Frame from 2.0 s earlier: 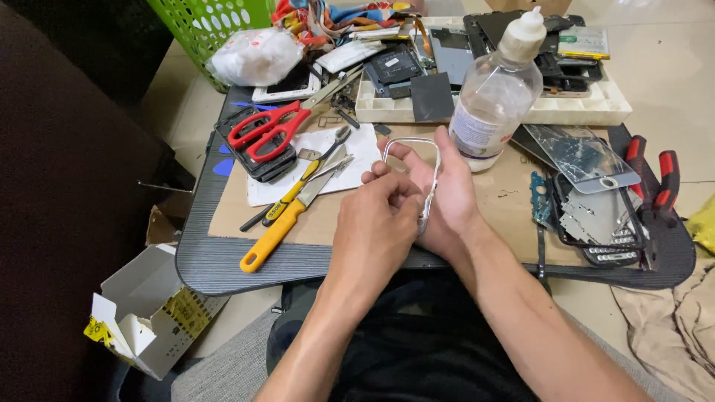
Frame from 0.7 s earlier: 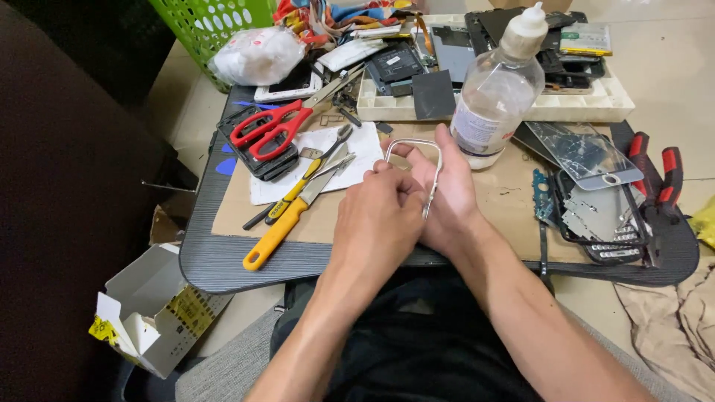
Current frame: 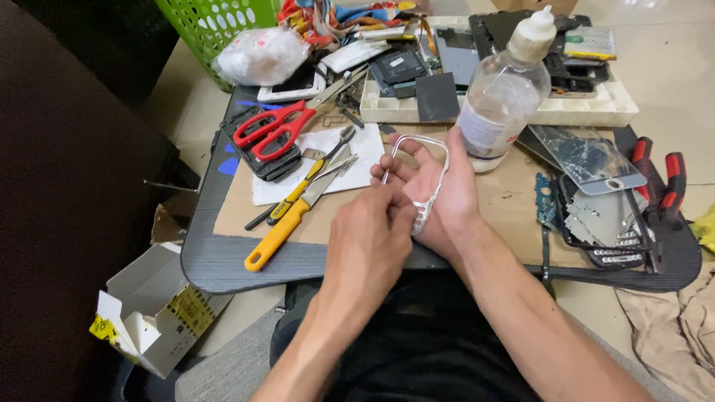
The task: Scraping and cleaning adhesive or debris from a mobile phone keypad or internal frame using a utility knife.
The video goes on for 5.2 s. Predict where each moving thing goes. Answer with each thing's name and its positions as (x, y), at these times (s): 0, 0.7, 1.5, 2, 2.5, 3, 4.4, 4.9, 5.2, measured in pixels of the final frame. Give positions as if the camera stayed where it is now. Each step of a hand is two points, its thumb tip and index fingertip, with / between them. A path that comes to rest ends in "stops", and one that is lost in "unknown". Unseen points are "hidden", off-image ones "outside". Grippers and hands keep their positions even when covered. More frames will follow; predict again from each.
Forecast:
silver phone keypad frame: (413, 184) (409, 185) (412, 186) (409, 189) (405, 195) (409, 193) (408, 184) (395, 163) (394, 163)
left hand: (411, 213)/(408, 216) (413, 208)/(408, 207) (377, 195)/(374, 195) (376, 185)/(376, 188) (377, 185)/(371, 188) (368, 198)/(367, 203) (377, 187)/(374, 194) (371, 173)/(368, 171) (371, 173)/(367, 176)
right hand: (459, 125)/(395, 137) (459, 129)/(394, 142) (464, 126)/(400, 140) (463, 127)/(392, 143) (461, 132)/(391, 151) (474, 129)/(401, 148) (460, 111)/(391, 137) (439, 94)/(385, 115) (438, 101)/(387, 114)

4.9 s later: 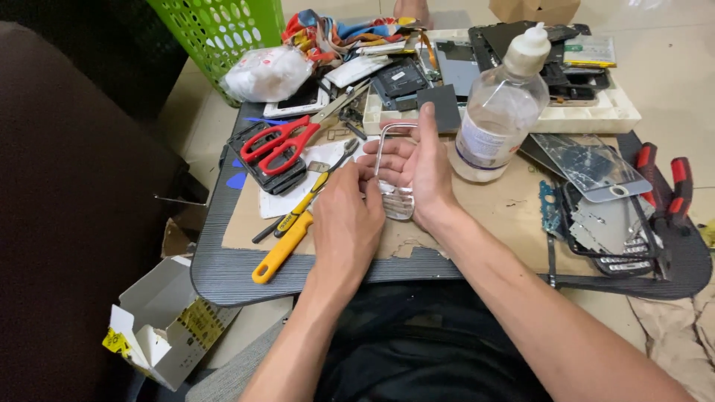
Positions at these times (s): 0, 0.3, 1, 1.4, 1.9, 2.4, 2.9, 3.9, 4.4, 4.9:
left hand: (373, 184)/(371, 182) (374, 184)/(370, 186) (372, 188)/(371, 192) (368, 188)/(369, 194) (370, 193)/(366, 194) (372, 186)/(367, 186) (371, 192)/(369, 194) (369, 190)/(367, 191) (367, 187)/(365, 189) (366, 204)/(366, 206)
right hand: (438, 106)/(387, 126) (437, 112)/(388, 126) (433, 112)/(389, 123) stops

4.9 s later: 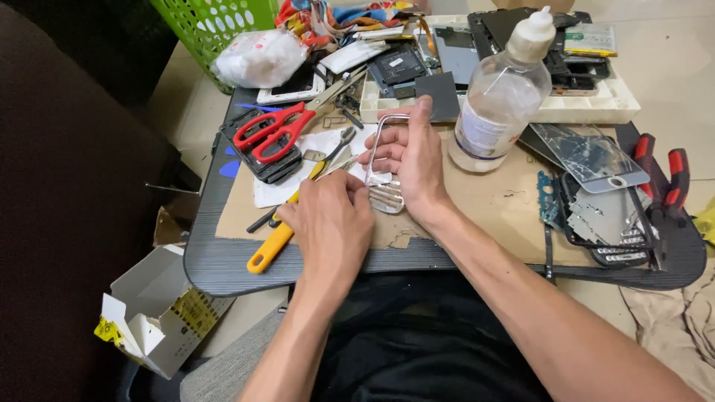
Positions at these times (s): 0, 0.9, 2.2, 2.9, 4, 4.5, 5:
left hand: (363, 194)/(362, 195) (367, 177)/(365, 176) (365, 178)/(363, 180) (353, 177)/(355, 174) (376, 192)/(380, 192) (382, 193)/(383, 196) (370, 187)/(372, 188)

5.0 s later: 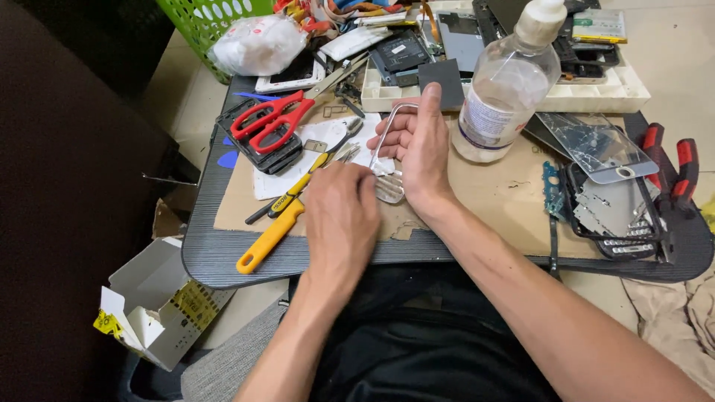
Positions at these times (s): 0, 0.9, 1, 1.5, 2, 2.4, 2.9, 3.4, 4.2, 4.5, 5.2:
silver phone keypad frame: (392, 154) (391, 154) (391, 154) (392, 152) (393, 152) (395, 152) (397, 151) (396, 152) (395, 151) (397, 149) (421, 185)
left hand: (371, 177)/(373, 179) (367, 175)/(365, 175) (371, 181)/(371, 183) (371, 180)/(365, 181) (392, 191)/(390, 194) (392, 175)/(394, 179) (379, 157)/(380, 158) (390, 172)/(391, 176) (394, 178)/(396, 182) (406, 182)/(408, 183) (369, 156)/(375, 150)
right hand: (440, 89)/(395, 106) (437, 89)/(394, 106) (437, 89)/(392, 105) (435, 86)/(394, 103) (438, 85)/(395, 102) (441, 85)/(396, 102) (441, 85)/(395, 102) (439, 87)/(393, 104) (444, 83)/(392, 100) (453, 82)/(395, 98) (430, 117)/(395, 149)

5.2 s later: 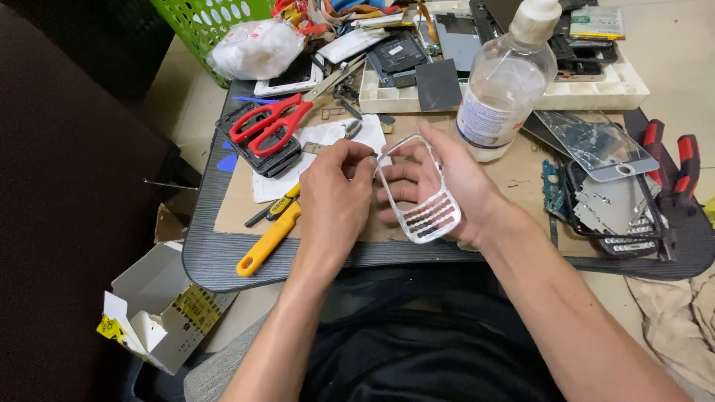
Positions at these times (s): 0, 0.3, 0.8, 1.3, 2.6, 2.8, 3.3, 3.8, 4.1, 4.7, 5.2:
silver phone keypad frame: (418, 189) (418, 187) (413, 195) (418, 201) (414, 201) (412, 204) (418, 195) (417, 200) (421, 199) (419, 198) (414, 203)
left hand: (365, 161)/(371, 155) (374, 162)/(376, 160) (370, 162)/(372, 157) (398, 145)/(389, 148) (378, 161)/(369, 167) (387, 155)/(377, 160) (385, 157)/(373, 162) (400, 144)/(390, 152) (401, 147)/(390, 151) (380, 161)/(372, 170) (377, 167)/(366, 181)
right hand: (425, 122)/(391, 153) (432, 119)/(387, 155) (425, 125)/(387, 164) (409, 126)/(391, 166) (413, 133)/(388, 164) (402, 135)/(378, 171) (419, 127)/(392, 158) (412, 122)/(380, 157) (415, 129)/(384, 160) (424, 130)/(394, 160) (418, 136)/(387, 164)

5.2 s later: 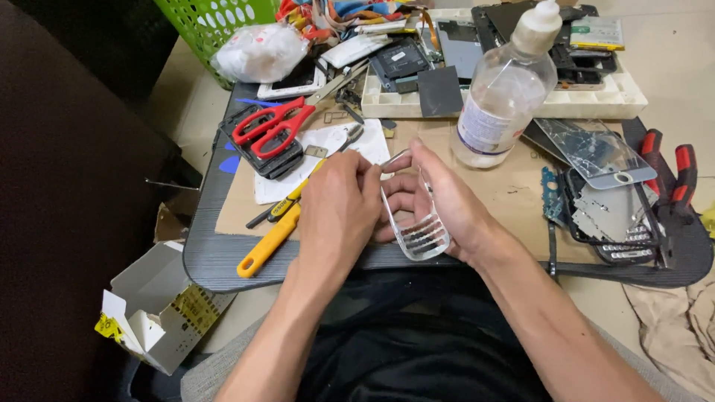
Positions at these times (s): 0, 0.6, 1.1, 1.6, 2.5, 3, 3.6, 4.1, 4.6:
silver phone keypad frame: (413, 207) (411, 198) (419, 180) (425, 176) (419, 181) (424, 177) (430, 174) (424, 172) (391, 149)
left hand: (376, 171)/(366, 184) (385, 166)/(384, 178) (394, 176)/(389, 187) (402, 176)/(393, 189) (397, 146)/(387, 153) (399, 190)/(392, 201) (391, 179)/(387, 192) (392, 194)/(389, 205) (362, 172)/(372, 182)
right hand: (417, 140)/(387, 167) (419, 143)/(388, 158) (457, 130)/(412, 125) (465, 121)/(418, 125) (445, 127)/(408, 134) (462, 121)/(417, 129) (479, 118)/(426, 127) (470, 118)/(418, 125) (466, 118)/(414, 136)

